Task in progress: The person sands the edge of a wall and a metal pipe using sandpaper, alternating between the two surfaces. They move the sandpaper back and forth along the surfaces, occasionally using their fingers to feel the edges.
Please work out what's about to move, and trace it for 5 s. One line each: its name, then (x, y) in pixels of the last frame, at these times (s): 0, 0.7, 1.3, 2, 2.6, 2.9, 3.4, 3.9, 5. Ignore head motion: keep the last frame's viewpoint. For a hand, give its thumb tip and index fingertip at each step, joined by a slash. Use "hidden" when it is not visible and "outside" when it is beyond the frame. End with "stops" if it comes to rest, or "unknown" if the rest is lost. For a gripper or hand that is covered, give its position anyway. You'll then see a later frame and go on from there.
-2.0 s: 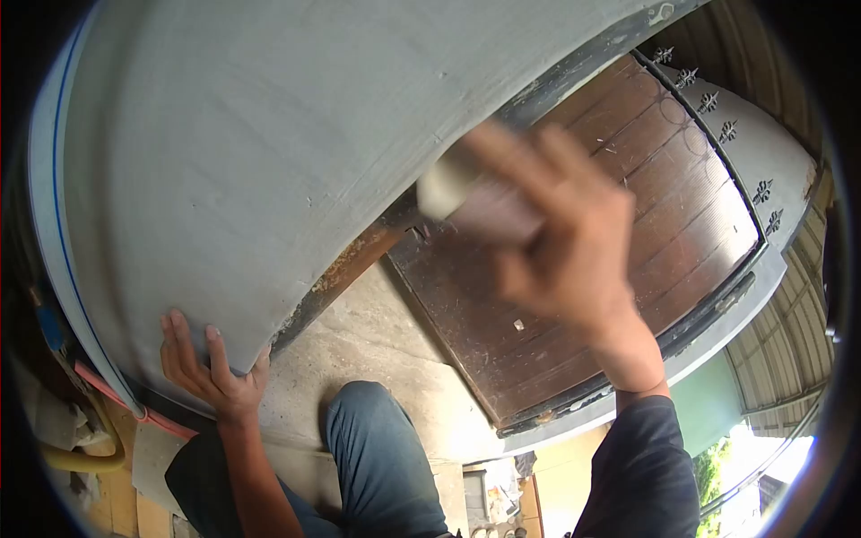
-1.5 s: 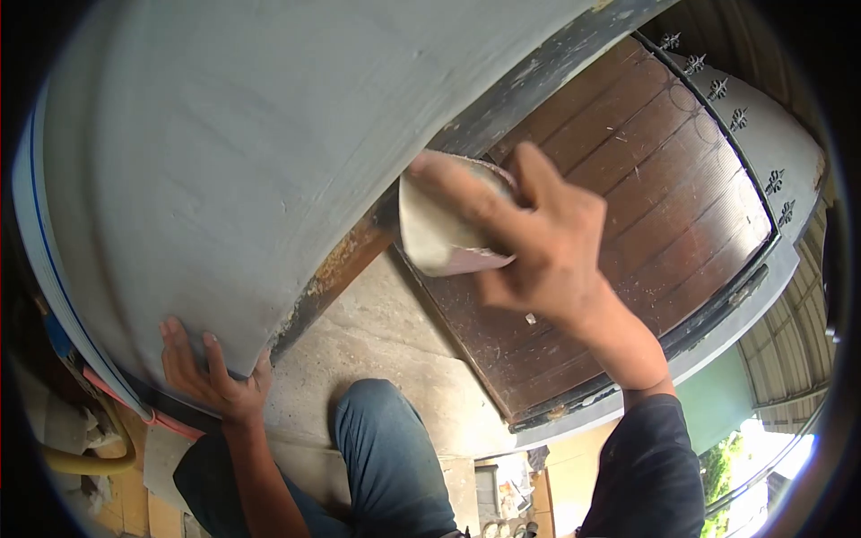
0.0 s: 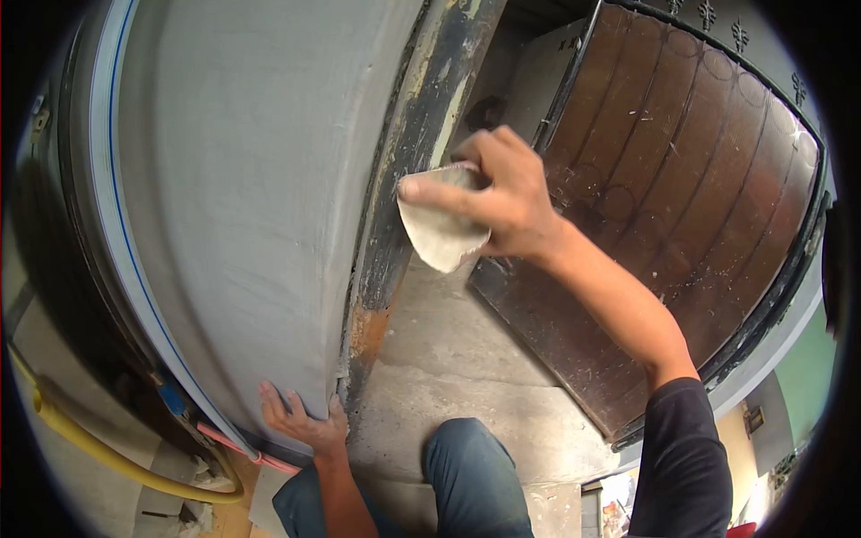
folded reddish-brown sandpaper with beige backing: (444, 219) (458, 170) (410, 411) (387, 418) (356, 439) (353, 440) (349, 437) (355, 437) (359, 435)
left hand: (331, 396)/(287, 387) (334, 394)/(286, 388) (337, 394)/(284, 383) (348, 420)/(266, 397) (335, 417)/(274, 395) (328, 416)/(280, 392) (327, 415)/(288, 390) (339, 411)/(300, 391) (323, 410)/(287, 398)
right hand: (432, 217)/(393, 191) (426, 194)/(419, 143) (439, 404)/(415, 388) (390, 413)/(382, 409) (346, 439)/(357, 428) (340, 435)/(355, 431) (340, 431)/(353, 431) (338, 428)/(358, 434) (346, 431)/(362, 434)

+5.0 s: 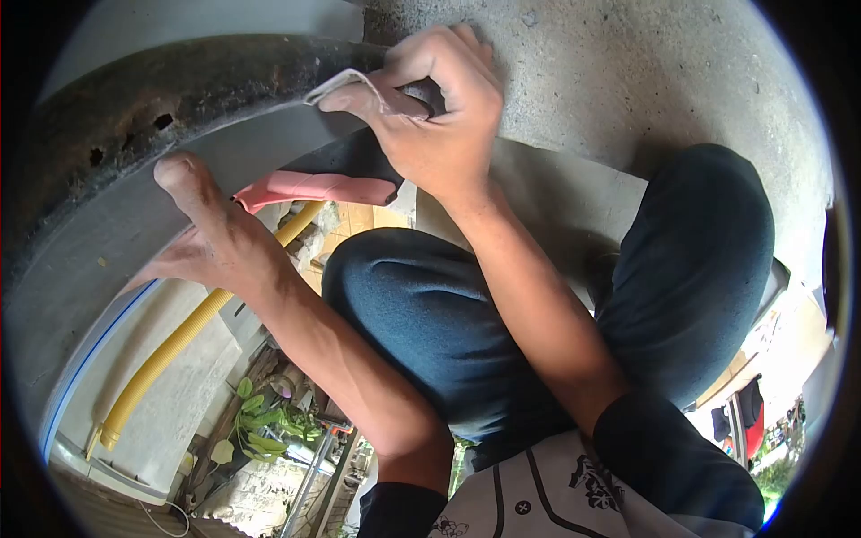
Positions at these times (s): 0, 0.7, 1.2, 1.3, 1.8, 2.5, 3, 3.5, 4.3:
folded reddish-brown sandpaper with beige backing: (379, 95) (358, 112) (311, 129) (337, 109) (329, 113) (464, 26) (375, 72) (376, 21) (179, 137)
left hand: (168, 149)/(132, 167) (179, 139)/(123, 168) (176, 139)/(125, 161) (177, 139)/(125, 161) (175, 130)/(119, 163) (178, 146)/(116, 193) (164, 148)/(128, 176) (169, 146)/(132, 172) (184, 180)/(156, 172)
right hand: (333, 98)/(382, 90) (310, 122)/(363, 103) (250, 127)/(321, 107) (285, 111)/(354, 96) (271, 116)/(341, 99) outside (329, 36)/(352, 4) (331, 41)/outside (197, 156)/(191, 45)

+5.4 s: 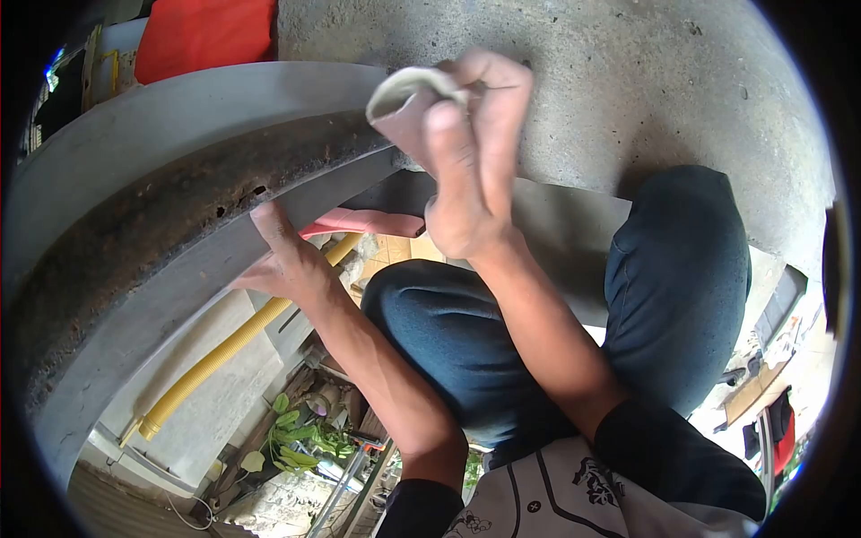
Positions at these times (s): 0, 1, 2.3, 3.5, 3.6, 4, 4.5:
folded reddish-brown sandpaper with beige backing: (410, 110) (273, 190) (368, 116) (261, 183) (307, 170) (302, 178) (373, 127)
left hand: (261, 194)/(218, 197) (262, 197)/(219, 198) (249, 203)/(219, 204) (262, 216)/(224, 224) (277, 222)/(232, 232) (245, 203)/(201, 208) (239, 209)/(198, 215)
right hand: (417, 118)/(437, 68) (292, 229)/(279, 138) (369, 124)/(353, 108) (317, 163)/(293, 138) (328, 158)/(309, 130) (330, 176)/(324, 149) (364, 130)/(355, 113)

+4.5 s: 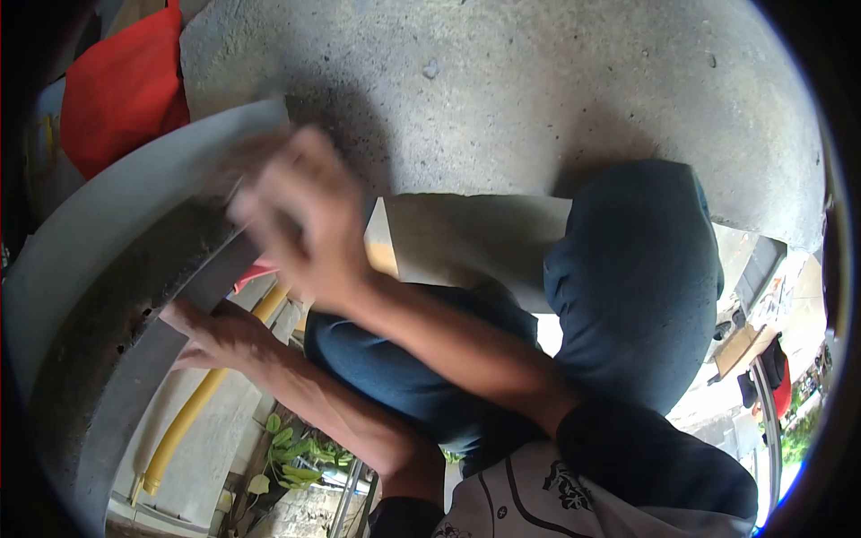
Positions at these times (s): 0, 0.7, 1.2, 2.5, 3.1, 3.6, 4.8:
folded reddish-brown sandpaper with beige backing: (249, 195) hidden hidden outside (160, 340) (134, 328) (113, 393)
left hand: (158, 297)/(131, 300) (179, 275)/(140, 314) (136, 415)/(95, 465) (319, 187)/(260, 228) (314, 140)/(267, 197) (311, 119)/(266, 196) (300, 383)/(264, 356)

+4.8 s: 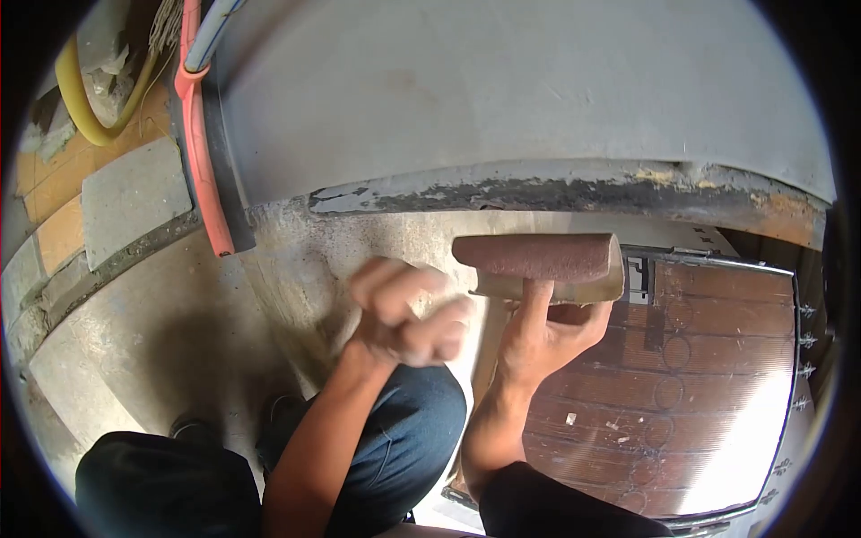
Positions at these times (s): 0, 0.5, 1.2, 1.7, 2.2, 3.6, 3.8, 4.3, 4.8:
folded reddish-brown sandpaper with beige backing: (541, 265) (545, 216) (556, 228) (582, 244) (578, 252) (503, 238) (568, 248) (572, 248) (530, 251)
left hand: (453, 322)/(444, 291) (533, 273)/(539, 207) (544, 233)/(563, 194) (574, 241)/(588, 177) (562, 229)/(580, 196) (525, 248)/(526, 195) (556, 249)/(585, 194) (557, 236)/(589, 205) (544, 250)/(555, 209)
right hand: (535, 262)/(567, 244) (531, 263)/(531, 245) (583, 290)/(582, 219) (618, 278)/(594, 219) (620, 270)/(590, 218) (583, 216)/(566, 171) (586, 221)/(567, 176) (529, 230)/(551, 195) (574, 230)/(565, 184)

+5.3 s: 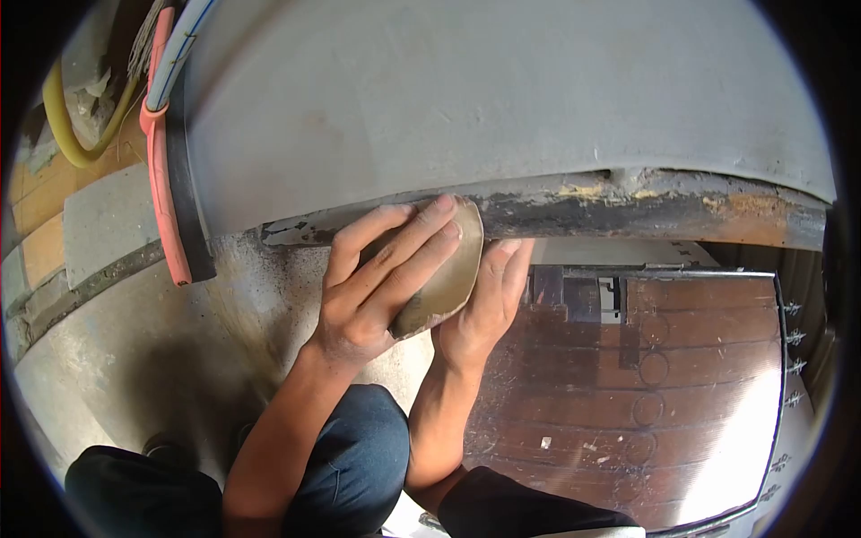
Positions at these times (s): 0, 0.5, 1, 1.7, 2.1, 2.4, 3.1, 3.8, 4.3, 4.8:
folded reddish-brown sandpaper with beige backing: (441, 269) (461, 265) (547, 261) (590, 273) (616, 266) (584, 281) (595, 268) (338, 253) (308, 247) (331, 255)
left hand: (467, 283)/(463, 228) (491, 288)/(486, 222) (546, 276)/(552, 214) (596, 263)/(622, 231) (618, 262)/(627, 223) (560, 262)/(608, 233) (575, 278)/(605, 216) (344, 264)/(320, 232) (305, 272)/(293, 236) (316, 272)/(312, 244)
right hand: (503, 241)/(502, 196) (500, 249)/(495, 200) (490, 247)/(490, 190) (486, 235)/(499, 186) (492, 232)/(501, 185) (527, 271)/(533, 207) (479, 235)/(493, 192) (513, 236)/(509, 187) (510, 234)/(503, 192) (501, 232)/(501, 190)

